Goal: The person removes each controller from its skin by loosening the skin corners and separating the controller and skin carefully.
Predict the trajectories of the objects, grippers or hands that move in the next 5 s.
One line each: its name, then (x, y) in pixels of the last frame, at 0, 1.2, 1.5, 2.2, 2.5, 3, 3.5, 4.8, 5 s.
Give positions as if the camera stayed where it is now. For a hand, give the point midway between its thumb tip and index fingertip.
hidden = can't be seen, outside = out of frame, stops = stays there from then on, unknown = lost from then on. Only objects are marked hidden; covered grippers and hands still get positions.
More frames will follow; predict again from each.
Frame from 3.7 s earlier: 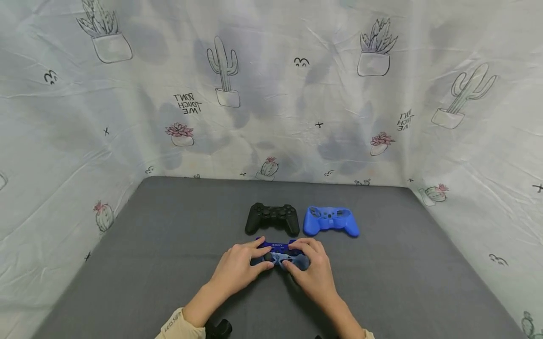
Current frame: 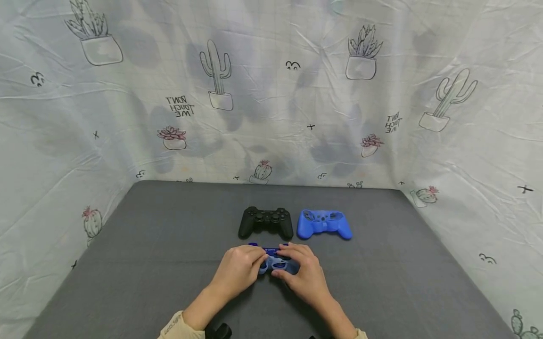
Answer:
left hand: (265, 260) (264, 266) (265, 267) (264, 270) (263, 271) (252, 265) (247, 267) (247, 276) (248, 278)
right hand: (272, 265) (272, 267) (272, 267) (272, 268) (272, 268) (272, 266) (272, 266) (290, 279) (291, 278)

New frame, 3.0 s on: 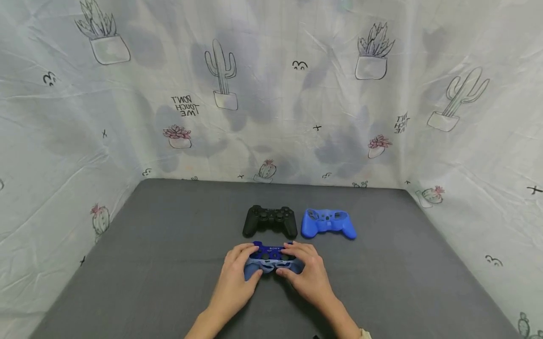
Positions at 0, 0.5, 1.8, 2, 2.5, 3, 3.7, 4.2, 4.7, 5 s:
left hand: (257, 261) (252, 263) (252, 273) (252, 275) (249, 276) (249, 276) (247, 271) (248, 274) (249, 272) (247, 269)
right hand: (276, 263) (276, 263) (295, 276) (295, 275) (296, 280) (296, 279) (295, 279) (296, 283) (299, 278) (297, 275)

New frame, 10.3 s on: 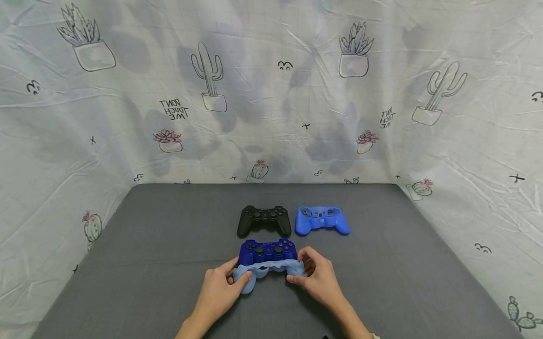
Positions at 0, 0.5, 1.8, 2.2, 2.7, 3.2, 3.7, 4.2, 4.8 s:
left hand: (244, 267) (244, 269) (241, 267) (241, 268) (243, 269) (241, 266) (255, 272) (250, 267) (247, 264)

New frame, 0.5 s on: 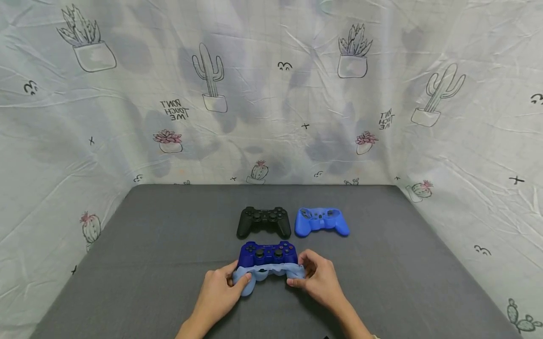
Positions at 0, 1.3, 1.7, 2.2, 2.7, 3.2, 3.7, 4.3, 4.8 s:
dark blue game controller: (268, 254) (267, 255) (267, 254) (266, 254) (261, 250) stops
left hand: (244, 269) (241, 267) (240, 268) (242, 269) (241, 267) (254, 272) (249, 267) (247, 264) (245, 262)
right hand: (291, 276) (289, 280) (289, 279) (289, 279) (289, 280) (292, 275) (291, 271) (288, 269) (291, 265)

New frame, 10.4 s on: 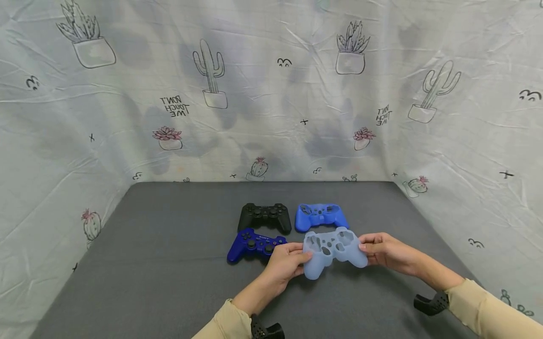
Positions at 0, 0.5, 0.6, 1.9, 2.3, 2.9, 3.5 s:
left hand: (310, 253) (313, 253) (312, 253) (309, 252) (307, 252) (306, 252) (287, 255)
right hand: (356, 251) (358, 251) (358, 252) (357, 250) (357, 251) (359, 254) (344, 246)

